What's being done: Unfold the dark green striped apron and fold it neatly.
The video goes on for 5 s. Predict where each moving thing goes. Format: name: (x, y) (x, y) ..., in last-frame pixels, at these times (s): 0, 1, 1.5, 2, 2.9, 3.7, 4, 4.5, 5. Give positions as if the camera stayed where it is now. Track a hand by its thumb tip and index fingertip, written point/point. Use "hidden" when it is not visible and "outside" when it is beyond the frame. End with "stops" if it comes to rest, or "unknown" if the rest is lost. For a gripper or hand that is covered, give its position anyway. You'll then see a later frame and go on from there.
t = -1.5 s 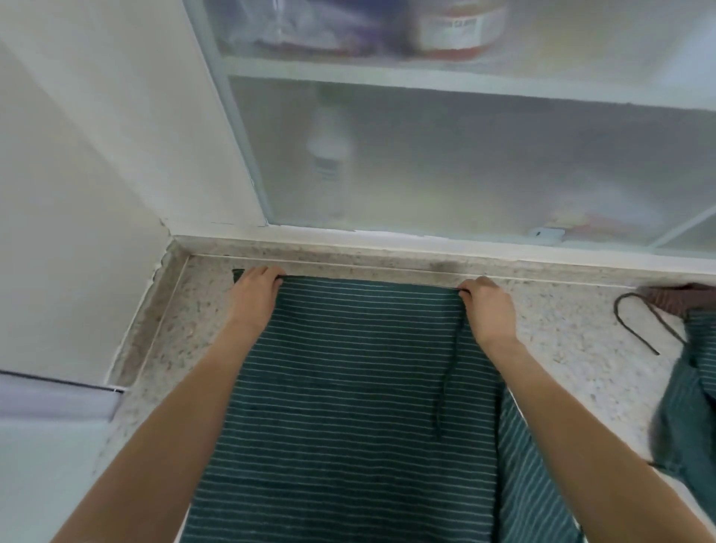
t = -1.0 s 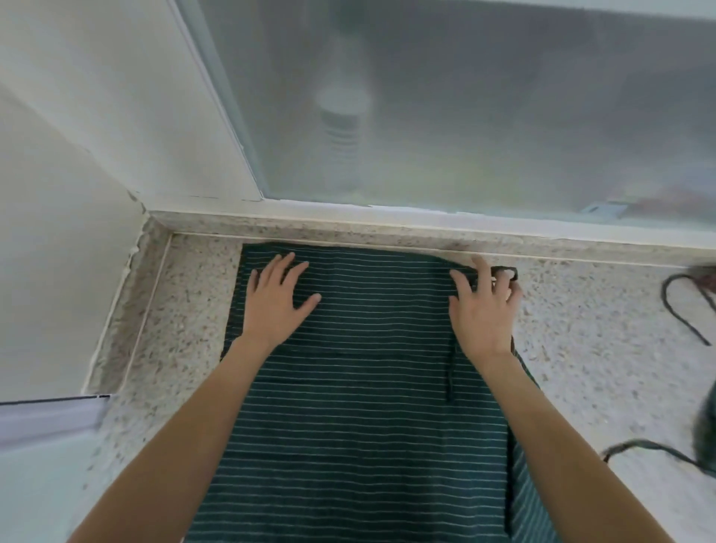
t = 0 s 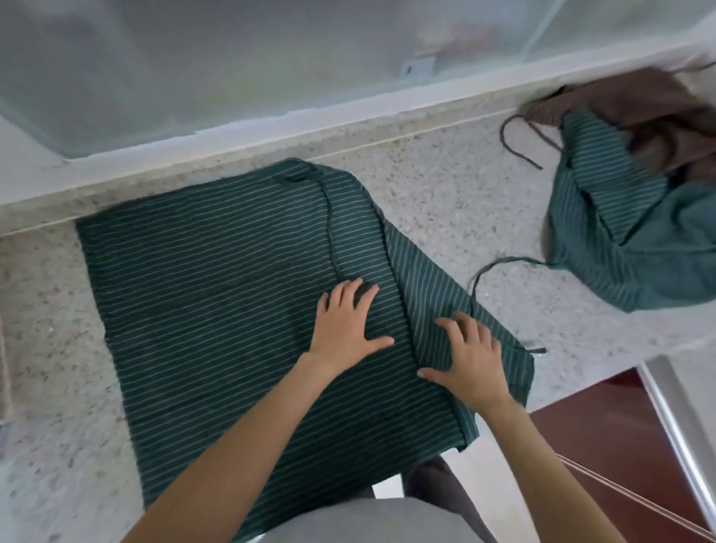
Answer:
dark green striped apron: (291, 341) (374, 344) (390, 333) (378, 331) (386, 328) (358, 321) (357, 327) (373, 323) (344, 346)
left hand: (394, 335)/(374, 282) (474, 321)/(452, 264) (475, 321)/(452, 268) (353, 267)/(332, 259) (465, 229)/(448, 228) (370, 228)/(335, 204) (373, 238)/(340, 213) (381, 344)/(363, 329) (381, 459)/(343, 405)
right hand: (420, 380)/(440, 329) (535, 302)/(517, 286) (569, 218)/(559, 215) (502, 307)/(490, 262) (491, 262)/(486, 241) (434, 117)/(432, 115) (458, 146)/(452, 131) (452, 315)/(441, 309) (423, 441)/(414, 383)

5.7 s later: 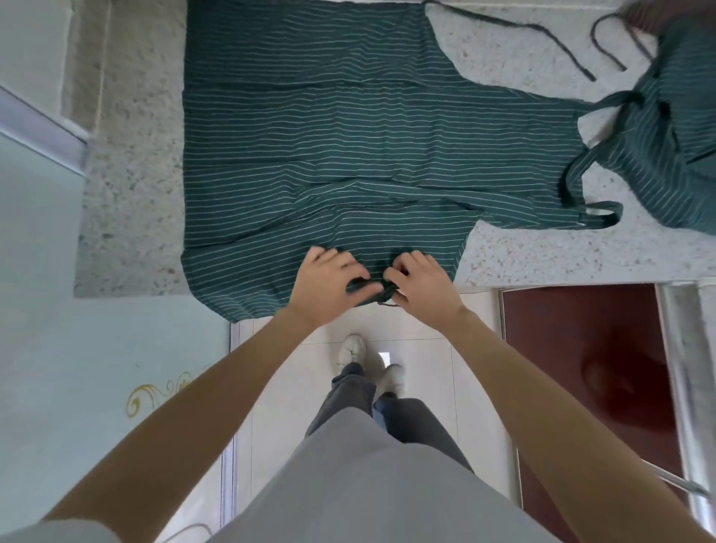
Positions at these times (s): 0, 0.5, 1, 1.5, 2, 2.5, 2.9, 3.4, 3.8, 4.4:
dark green striped apron: (364, 157) (375, 181) (386, 231) (395, 214) (363, 125) (354, 119) (347, 123) (352, 118) (349, 139) (336, 140)
left hand: (379, 285)/(364, 275) (290, 318)/(318, 295) (234, 370)/(244, 358) (202, 295)/(202, 291) (151, 58)/(145, 55) (182, 24)/(186, 36) (193, 32)/(191, 42) (334, 67)/(323, 51) (365, 159)/(364, 99) (397, 151)/(396, 117)
right hand: (393, 288)/(392, 278) (471, 297)/(458, 290) (495, 354)/(485, 344) (523, 247)/(514, 244) outside/(491, 3) outside/(435, 6) (416, 14)/(425, 25) (402, 80)/(409, 63) (454, 171)/(452, 162) (555, 73)/(553, 59)

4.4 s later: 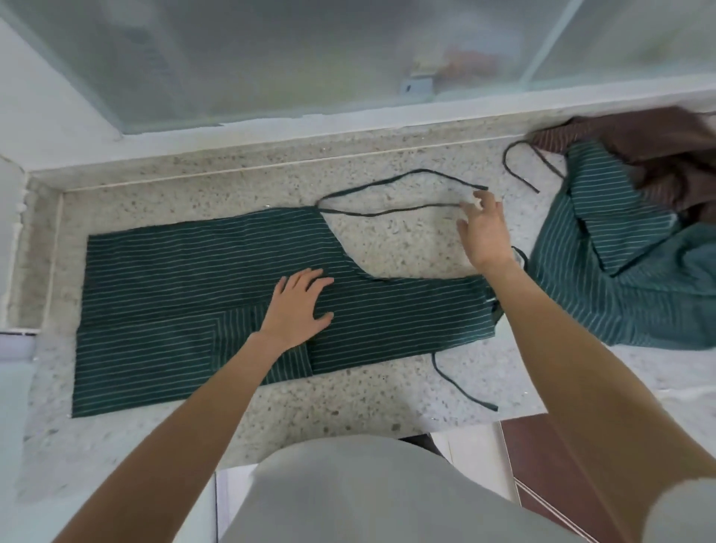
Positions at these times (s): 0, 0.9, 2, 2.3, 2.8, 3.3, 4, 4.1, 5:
dark green striped apron: (274, 308) (308, 311) (306, 316) (310, 315) (298, 311) (274, 296) (257, 290) (259, 288) (263, 280)
left hand: (334, 310)/(331, 275) (453, 325)/(452, 318) (464, 331)/(459, 320) (474, 328)/(463, 317) (330, 363)/(317, 338) (190, 381)/(197, 357) (131, 284)/(137, 279) (134, 279)/(140, 277) (271, 288)/(273, 263)
right hand: (470, 222)/(467, 207) (536, 287)/(524, 280) (506, 309)/(505, 302) (565, 332)/(551, 324) (379, 367)/(362, 351) (303, 357)/(305, 351) (286, 240)/(292, 236) (286, 237)/(292, 234) (346, 267)/(351, 250)

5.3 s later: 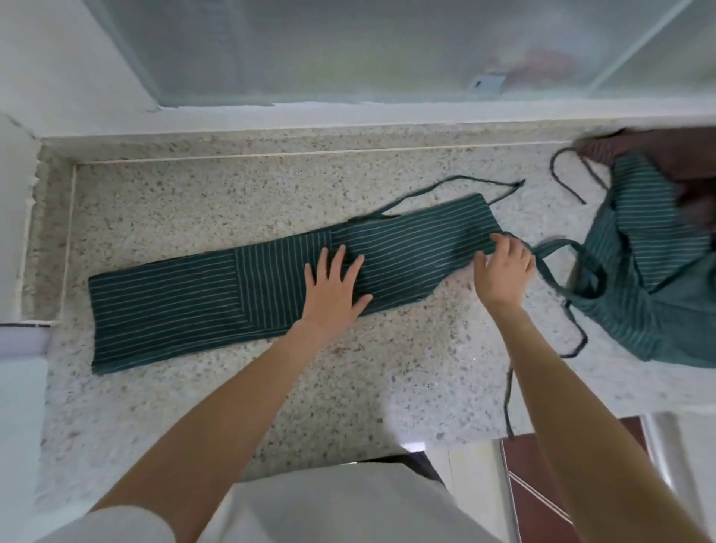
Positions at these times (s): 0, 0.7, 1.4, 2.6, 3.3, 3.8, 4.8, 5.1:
dark green striped apron: (308, 280) (319, 280) (326, 278) (392, 259) (413, 261) (430, 264) (459, 263) (465, 274)
left hand: (372, 294)/(359, 255) (371, 299)/(355, 255) (175, 346)/(172, 345) (444, 269)/(442, 259) (358, 320)/(310, 283) (345, 327)/(351, 294) (392, 342)/(400, 313) (416, 360)/(420, 350)
right hand: (483, 253)/(498, 237) (505, 257)/(496, 234) (282, 323)/(279, 321) (478, 309)/(470, 296) (443, 260)/(466, 240) (510, 254)/(519, 229) (492, 295)/(489, 272) (507, 311)/(493, 278)

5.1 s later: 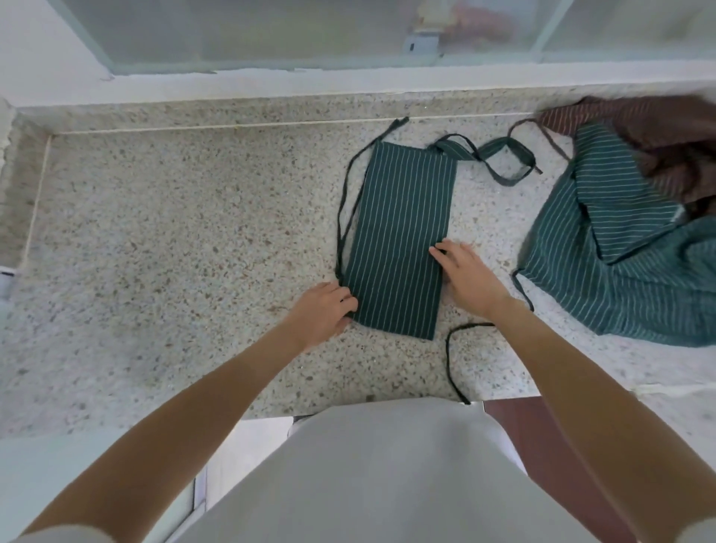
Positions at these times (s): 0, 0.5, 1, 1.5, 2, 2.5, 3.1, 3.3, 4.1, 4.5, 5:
dark green striped apron: (401, 238) (414, 216) (418, 218) (418, 219) (423, 197) (400, 246) (383, 261) (382, 262) (396, 287) (399, 286) (463, 239)
left hand: (347, 323)/(351, 312) (371, 179)/(371, 164) (400, 169)/(399, 154) (383, 264)/(391, 208) (390, 182)/(376, 184) (377, 208)/(365, 194) (389, 273)/(374, 240) (384, 277)/(367, 240) (390, 301)/(383, 272) (392, 299)/(389, 261) (390, 274)/(394, 283)
right hand: (448, 279)/(433, 245) (446, 255)/(451, 255) (458, 251)/(463, 253) (451, 283)/(450, 244) (468, 193)/(472, 205) (434, 266)/(436, 266) (395, 271)/(391, 250) (392, 271)/(386, 247) (398, 317)/(411, 270) (401, 301)/(411, 265) (463, 242)/(478, 241)

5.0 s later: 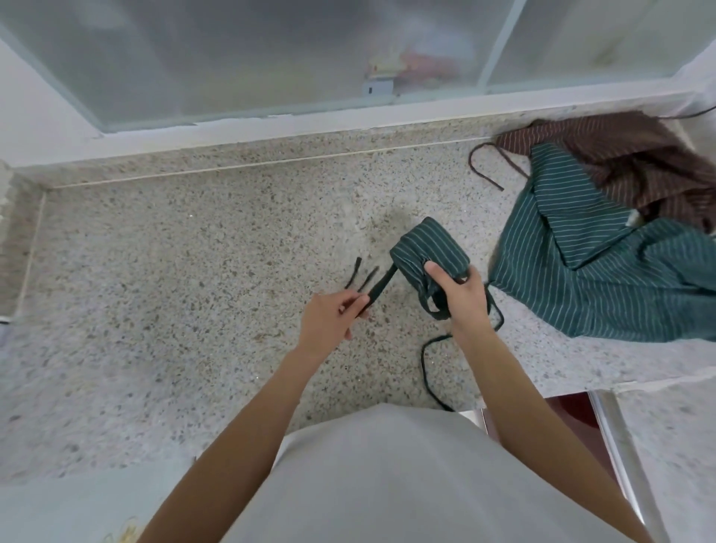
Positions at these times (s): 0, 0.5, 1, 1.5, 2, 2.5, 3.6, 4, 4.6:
dark green striped apron: (428, 257) (433, 263) (398, 330) (427, 254) (395, 331) (375, 243) (382, 225) (393, 221) (408, 216)
left hand: (364, 294)/(369, 303) (352, 291)/(352, 303) (362, 275)/(357, 273) (369, 282)/(382, 267) (362, 288)/(362, 302) (346, 259)/(345, 252) (373, 240)/(375, 234) (375, 245)/(371, 241) (356, 249)/(359, 243)
right hand: (428, 260)/(445, 258) (433, 268)/(449, 264) (407, 342)/(394, 302) (433, 263)/(434, 234) (401, 344)/(389, 313) (373, 242)/(385, 230) (389, 224)/(388, 204) (394, 238)/(388, 228) (402, 228)/(396, 228)

